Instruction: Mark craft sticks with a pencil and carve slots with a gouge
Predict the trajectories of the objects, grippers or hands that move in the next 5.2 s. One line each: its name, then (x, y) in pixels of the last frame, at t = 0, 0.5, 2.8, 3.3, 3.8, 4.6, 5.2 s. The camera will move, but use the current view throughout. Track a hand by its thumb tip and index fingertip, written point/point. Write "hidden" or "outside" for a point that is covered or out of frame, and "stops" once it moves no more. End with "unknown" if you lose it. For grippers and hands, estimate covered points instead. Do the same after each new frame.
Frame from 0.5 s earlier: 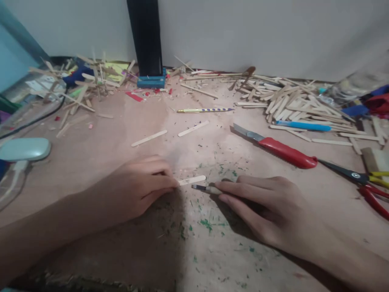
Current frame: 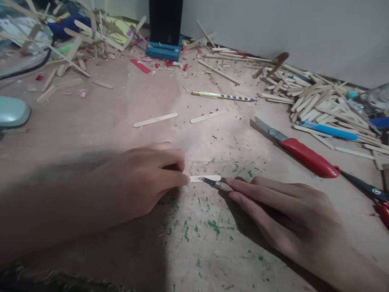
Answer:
wooden craft stick: (198, 178) (197, 179) (189, 176) (189, 176) (187, 179) (196, 192) (199, 191)
left hand: (177, 175)/(183, 190) (162, 176)/(177, 195) unknown

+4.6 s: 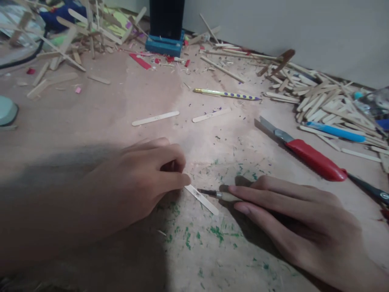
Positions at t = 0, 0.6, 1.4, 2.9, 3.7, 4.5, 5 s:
wooden craft stick: (198, 196) (201, 195) (201, 195) hidden (198, 209) stops
wood-handled gouge: (231, 197) (233, 198) (237, 200) (244, 210) (234, 217) stops
left hand: (175, 172)/(181, 188) (167, 172)/(176, 197) (181, 182)/(188, 197) unknown

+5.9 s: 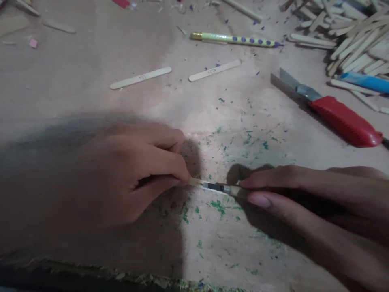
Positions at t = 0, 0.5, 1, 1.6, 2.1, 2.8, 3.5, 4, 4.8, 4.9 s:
wood-handled gouge: (242, 193) (238, 193) (235, 193) (235, 192) (233, 191) (235, 192) stops
left hand: (185, 168)/(194, 185) (187, 160)/(190, 182) (181, 164)/(185, 187) (182, 165)/(176, 189) (183, 165)/(174, 188) (181, 165)/(182, 188) (184, 162)/(186, 187) (185, 161)/(186, 186) (178, 163)/(189, 182) (178, 162)/(189, 182)

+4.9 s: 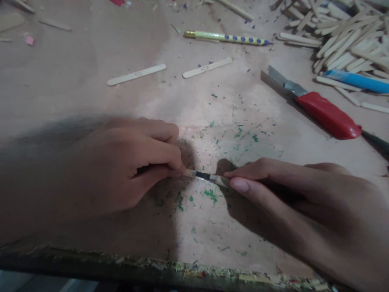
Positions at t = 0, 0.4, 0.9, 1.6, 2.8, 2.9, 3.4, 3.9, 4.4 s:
wooden craft stick: (192, 174) (193, 176) (192, 175) (193, 174) (194, 175) (195, 174) (196, 164) (189, 177) (201, 175)
wood-handled gouge: (227, 182) (230, 179) (229, 179) (229, 181) (231, 182) (234, 182) (238, 166) (237, 168) (240, 174)
left hand: (173, 155)/(184, 173) (174, 156)/(184, 175) (176, 157)/(184, 174) (175, 158)/(182, 177) (180, 158)/(182, 177) (179, 162)/(182, 176) (178, 186)/(191, 202) (172, 160)/(202, 160) (176, 151)/(184, 166)
right hand: (234, 184)/(238, 205) (236, 180)/(227, 188) (237, 181)/(225, 180) (231, 183)/(222, 189) (240, 180)/(249, 209) (242, 185)/(256, 211) (244, 170)/(233, 171) (243, 169)/(233, 170) (248, 173)/(239, 185)

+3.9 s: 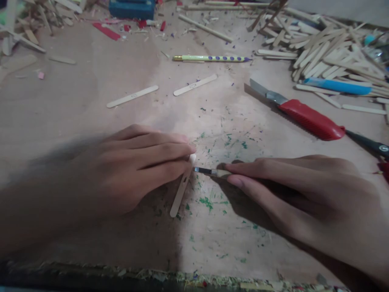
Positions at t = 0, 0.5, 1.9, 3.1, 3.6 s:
wooden craft stick: (183, 186) (194, 184) (191, 169) (191, 155) (195, 172)
wood-handled gouge: (226, 174) (230, 180) (221, 174) (230, 166) (226, 172)
left hand: (166, 171)/(195, 169) (169, 163)/(178, 175) (152, 163)/(167, 182) (169, 156)/(175, 158) (169, 159)/(180, 165)
right hand: (231, 176)/(223, 177) (236, 179)/(230, 191) (227, 174)/(219, 181) (235, 161)/(229, 167) (232, 169)/(222, 173)

